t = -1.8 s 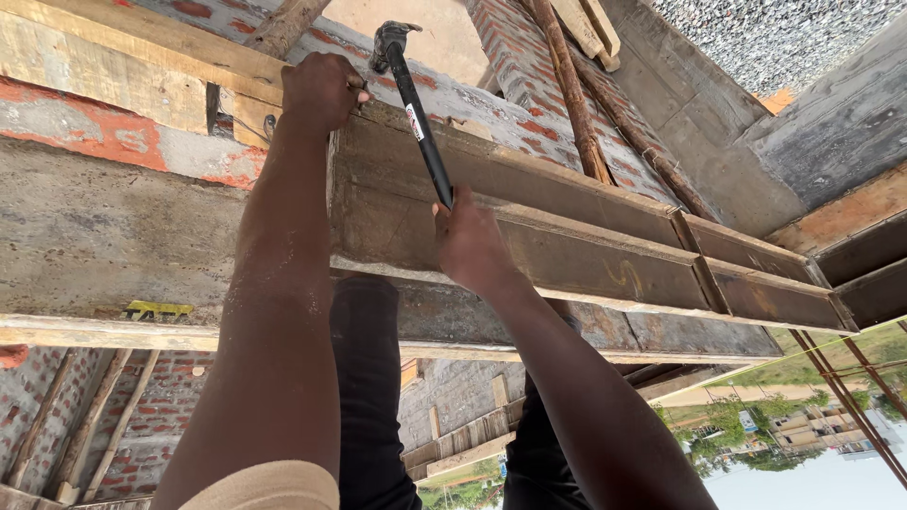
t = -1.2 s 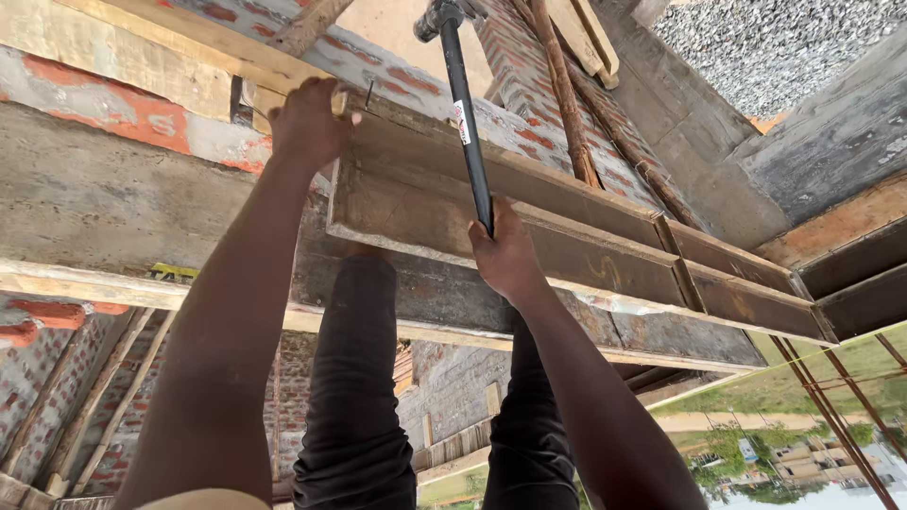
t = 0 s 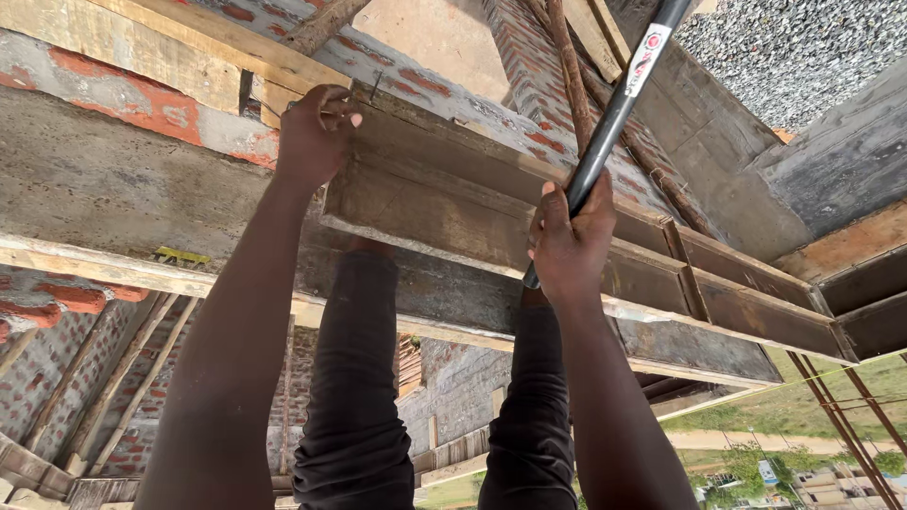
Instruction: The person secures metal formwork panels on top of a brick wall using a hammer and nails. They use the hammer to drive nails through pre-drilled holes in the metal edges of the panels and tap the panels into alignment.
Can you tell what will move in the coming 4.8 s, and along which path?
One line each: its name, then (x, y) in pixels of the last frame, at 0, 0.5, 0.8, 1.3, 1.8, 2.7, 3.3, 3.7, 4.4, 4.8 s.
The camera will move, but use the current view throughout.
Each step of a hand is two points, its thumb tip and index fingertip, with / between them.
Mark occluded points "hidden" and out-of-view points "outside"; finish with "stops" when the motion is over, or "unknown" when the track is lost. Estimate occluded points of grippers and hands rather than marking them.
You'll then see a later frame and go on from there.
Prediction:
black-handled claw hammer: (633, 82) (458, 97) (436, 94) (460, 71) (418, 124) (414, 93) (471, 44) (390, 108) (492, 18) (389, 117)
steel nail: (376, 86) (372, 71) (374, 76) (374, 82) (349, 98) (349, 98) (349, 98) (349, 98) hidden hidden
left hand: (356, 120)/(344, 93) (385, 75)/(379, 67) (385, 86)/(376, 75) (385, 88)/(372, 78) (355, 141)/(333, 112) (316, 193)/(315, 159) (310, 181)/(307, 161) (311, 175)/(305, 149) (310, 187)/(305, 147) (315, 187)/(308, 142)
right hand: (550, 183)/(569, 182) (463, 194)/(474, 181) (447, 190)/(461, 175) (455, 172)/(490, 139) (452, 194)/(458, 178) (436, 176)/(454, 140) (482, 157)/(493, 126) (429, 172)/(440, 143) (493, 135)/(498, 106) (452, 173)/(451, 143)

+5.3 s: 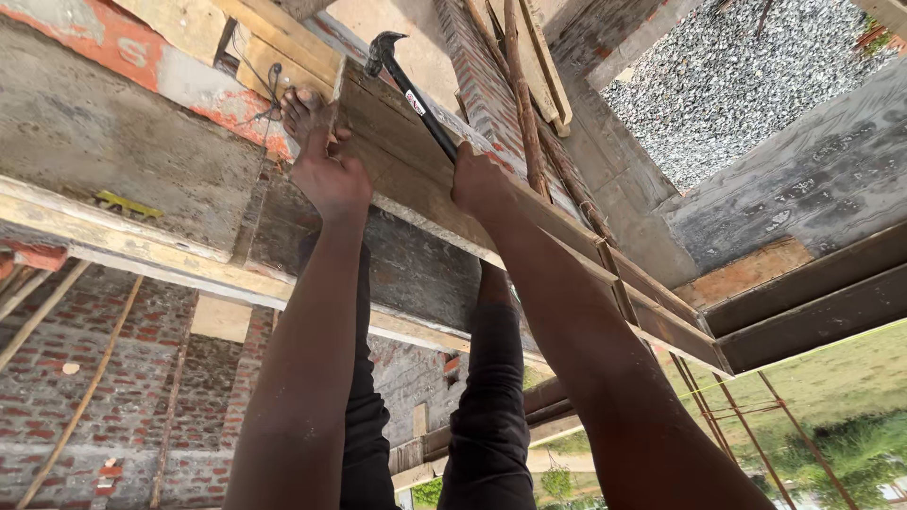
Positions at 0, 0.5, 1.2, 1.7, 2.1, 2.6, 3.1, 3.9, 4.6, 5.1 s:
black-handled claw hammer: (419, 106) (415, 117) (445, 88) (521, 265) (650, 363) (656, 384) (634, 501) (713, 314) (638, 208) (666, 203)
left hand: (337, 135)/(336, 119) (337, 156)/(342, 138) (342, 156)/(336, 112) (338, 128)/(342, 97) (399, 174)/(393, 123) (578, 319)/(599, 285) (643, 325)/(661, 288) (560, 329)/(578, 292) (549, 260)/(547, 248) (551, 268)/(549, 254)
right hand: (459, 177)/(462, 157) (454, 187)/(459, 168) (462, 188)/(471, 160) (527, 376)/(547, 348) (583, 414)/(582, 410) (627, 394)/(622, 394) (630, 490)/(623, 494) (699, 329)/(693, 327) (635, 240)/(638, 232) (668, 239)/(670, 228)

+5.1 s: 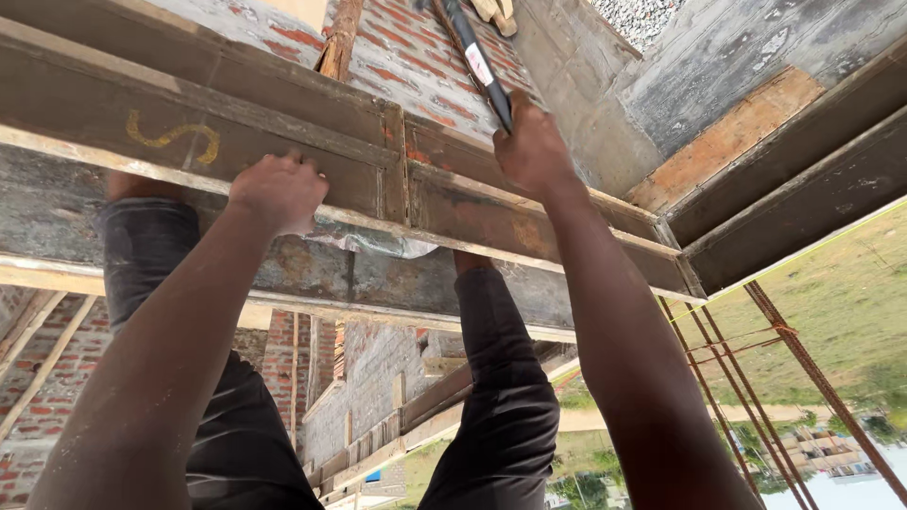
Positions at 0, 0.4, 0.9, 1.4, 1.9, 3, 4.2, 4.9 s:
black-handled claw hammer: (480, 68) (435, 143) (443, 128) (438, 131) (451, 115) (447, 147) (454, 147) (511, 355)
white plastic bag with red and green print: (368, 241) (368, 241) (368, 241) (368, 241) (368, 241) (368, 241) (368, 241) (330, 250)
left hand: (307, 227)/(314, 205) (317, 208)/(318, 186) (324, 225)/(324, 192) (327, 230)/(331, 198) (336, 234)/(342, 208) (338, 228)/(352, 203) (332, 224)/(344, 203) (312, 251)/(291, 234)
right hand: (506, 134)/(512, 114) (467, 157)/(467, 136) (482, 168)/(483, 144) (481, 174)/(484, 145) (486, 149)/(493, 120) (476, 174)/(477, 165) (484, 201)/(487, 172) (487, 387)/(507, 386)

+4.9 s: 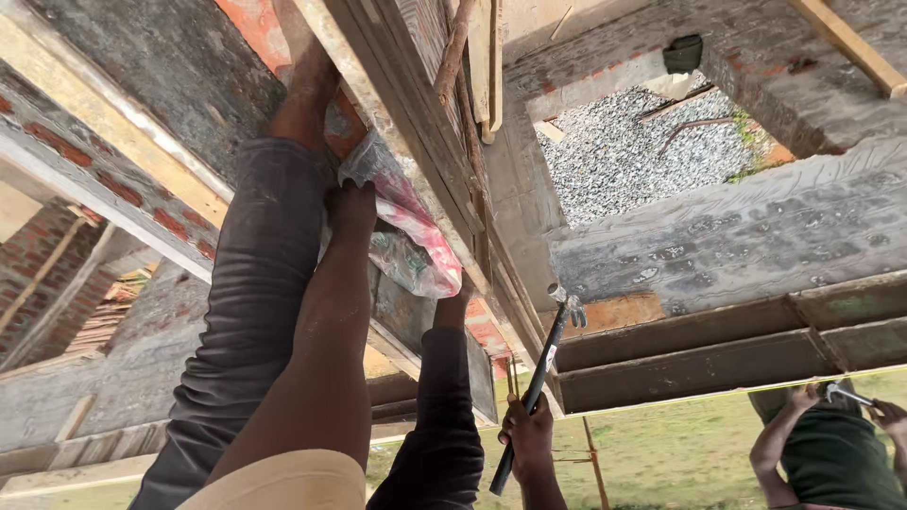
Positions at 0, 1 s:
black-handled claw hammer: (539, 380) (567, 263)
white plastic bag with red and green print: (404, 227) (338, 138)
left hand: (374, 216)/(364, 191) (414, 217)/(416, 213)
right hand: (508, 396)/(522, 402) (543, 281)/(558, 285)

